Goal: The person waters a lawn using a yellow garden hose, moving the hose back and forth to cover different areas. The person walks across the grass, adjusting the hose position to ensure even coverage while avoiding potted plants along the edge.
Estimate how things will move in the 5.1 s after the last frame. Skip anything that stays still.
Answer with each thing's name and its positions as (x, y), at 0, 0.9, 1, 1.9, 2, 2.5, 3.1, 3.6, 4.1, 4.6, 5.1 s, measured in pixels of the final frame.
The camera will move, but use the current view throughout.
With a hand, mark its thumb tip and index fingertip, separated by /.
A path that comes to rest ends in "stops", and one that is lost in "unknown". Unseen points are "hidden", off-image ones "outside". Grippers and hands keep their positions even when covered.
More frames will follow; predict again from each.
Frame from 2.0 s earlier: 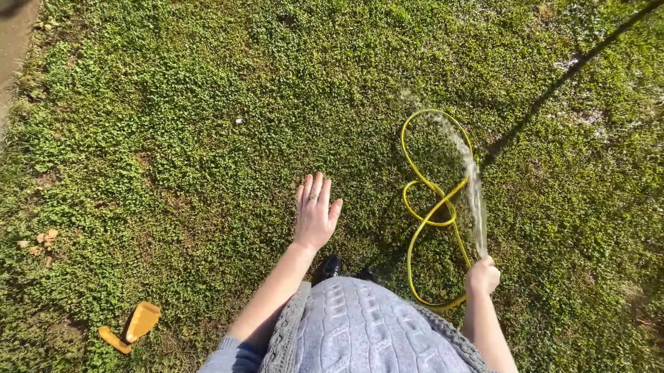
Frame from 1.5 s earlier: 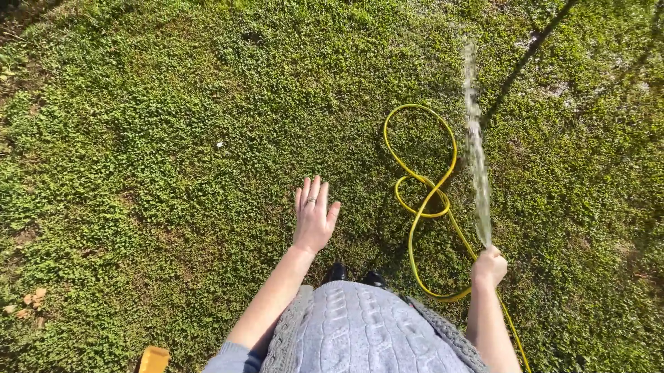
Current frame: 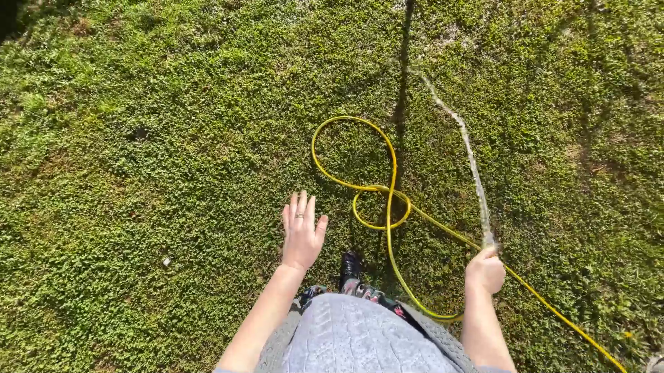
yellow garden hose: (391, 192) (387, 195) (386, 197) (382, 208) (382, 210) (374, 246) (374, 257) (373, 250) (368, 225) (374, 199) (379, 186)
left hand: (327, 217)/(314, 198) (338, 240)/(342, 216) (340, 252)/(346, 229) (351, 360)/(366, 332) outside/(364, 346) outside outside (316, 372)/(329, 346) (307, 283)/(314, 256) (292, 228)/(295, 204) (314, 172)/(314, 154)
right hand: (493, 247)/(481, 262) outside outside outside outside outside outside outside outside (464, 363)/(443, 360) (477, 298)/(464, 310)

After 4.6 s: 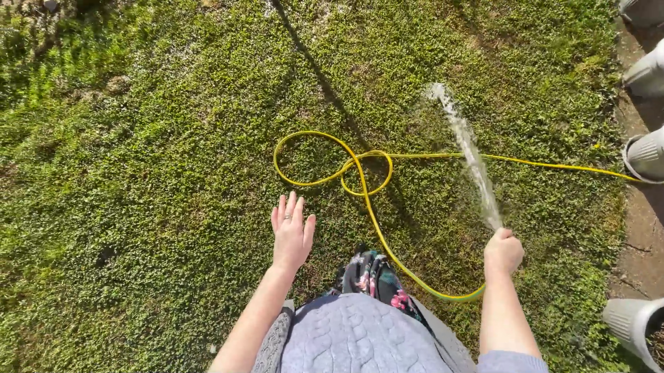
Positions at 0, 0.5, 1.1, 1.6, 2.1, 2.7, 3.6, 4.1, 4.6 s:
yellow garden hose: (358, 162) (354, 151) (355, 135) (355, 128) (352, 126) (345, 122) (347, 132) (347, 132) (343, 127)
left hand: (314, 216)/(302, 198) (301, 162)/(290, 150) (297, 95)/(283, 85) (278, 74)/(265, 65) (269, 74)/(256, 69) (267, 79)/(252, 69) (258, 83)/(243, 77) (264, 76)/(251, 69) (267, 68)/(255, 57)
right hand: (513, 231)/(495, 243) (486, 179)/(483, 197) (468, 118)/(466, 135) (433, 84)/(430, 100) (419, 66)/(418, 82) (395, 56)/(394, 77) (419, 52)/(413, 72) (435, 69)/(426, 86) (432, 79)/(419, 95)

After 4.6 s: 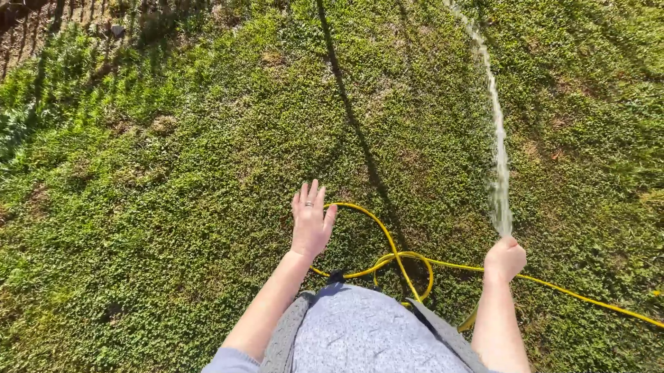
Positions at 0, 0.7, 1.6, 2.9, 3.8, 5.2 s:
yellow garden hose: (397, 256) (425, 254) (557, 232) hidden (600, 198) (592, 211)
left hand: (337, 207)/(324, 188) (335, 191)/(325, 173) (395, 114)/(382, 102) (409, 55)/(398, 47) (436, 58)/(427, 46) (461, 65)/(454, 55)
right hand: (512, 241)/(491, 248) (499, 232)/(481, 240) (516, 154)/(502, 167) (522, 109)/(508, 123) (548, 122)/(533, 135) (575, 172)/(558, 186)

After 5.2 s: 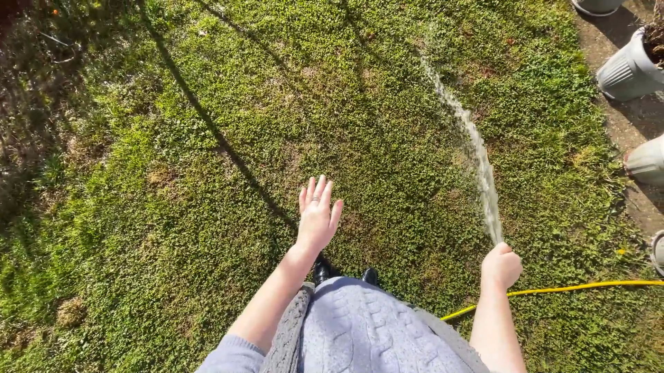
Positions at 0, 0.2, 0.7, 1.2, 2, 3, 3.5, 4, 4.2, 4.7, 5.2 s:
yellow garden hose: (539, 291) (543, 291) (544, 291) (552, 289) (588, 285) (597, 250) (606, 224) (509, 190) (627, 221) outside outside
left hand: (343, 202)/(332, 183) (347, 203)/(336, 184) (346, 203)/(335, 184) (350, 202)/(339, 183) (385, 196)/(376, 177) (410, 126)/(401, 112) (405, 96)/(394, 86) (402, 90)/(391, 79) (421, 94)/(412, 84) (453, 94)/(445, 82) (455, 101)/(448, 89)
right hand: (507, 248)/(498, 258) (503, 250)/(494, 260) (503, 249)/(494, 259) (522, 265)/(508, 275) (562, 293)/(547, 303) (567, 203)/(551, 214) (569, 152)/(554, 165) (571, 120)/(550, 132) (581, 159)/(563, 173) (589, 231)/(570, 239) (588, 260)/(568, 273)

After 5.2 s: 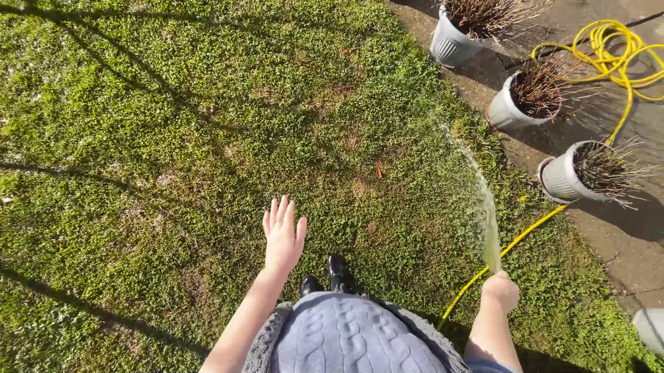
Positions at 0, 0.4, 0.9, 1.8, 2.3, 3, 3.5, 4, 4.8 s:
yellow garden hose: (545, 219) (546, 220) (543, 219) (534, 225) (520, 233) (408, 228) (407, 153) (321, 111) (319, 56)
left hand: (304, 218)/(293, 202) (310, 216)/(300, 200) (309, 216)/(298, 200) (297, 218)/(284, 203) (290, 215)/(276, 202) (260, 215)/(241, 205) (204, 174)/(189, 167) (159, 135)/(145, 130) (137, 75)/(122, 76)
right hand: (500, 276)/(491, 289) (493, 269)/(485, 283) (490, 257)/(484, 271) (463, 234)/(456, 246) (441, 200)/(433, 213) (395, 159)/(390, 173) (408, 31)/(406, 52) (297, 23)/(296, 35) outside

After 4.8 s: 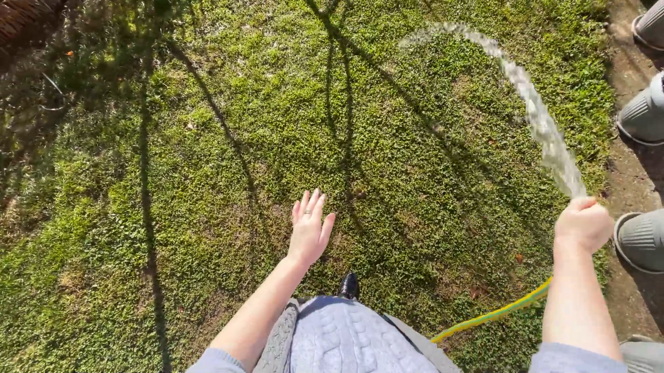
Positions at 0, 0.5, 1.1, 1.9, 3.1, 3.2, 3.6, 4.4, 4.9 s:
yellow garden hose: (498, 313) (467, 316) (427, 286) (408, 276) outside outside outside outside (414, 331)
left hand: (334, 215)/(325, 197) (335, 212)/(324, 193) (302, 205)/(289, 189) (270, 207)/(257, 194) (261, 215)/(246, 202) (260, 215)/(247, 203) (257, 218)/(244, 206) (265, 218)/(252, 205) (300, 208)/(294, 192)
right hand: (592, 198)/(582, 209) (499, 211)/(489, 223) (438, 211)/(432, 221) (402, 199)/(398, 207) (371, 202)/(370, 213) (359, 207)/(360, 219) (357, 204)/(358, 215) (411, 208)/(408, 218) (431, 242)/(421, 253)

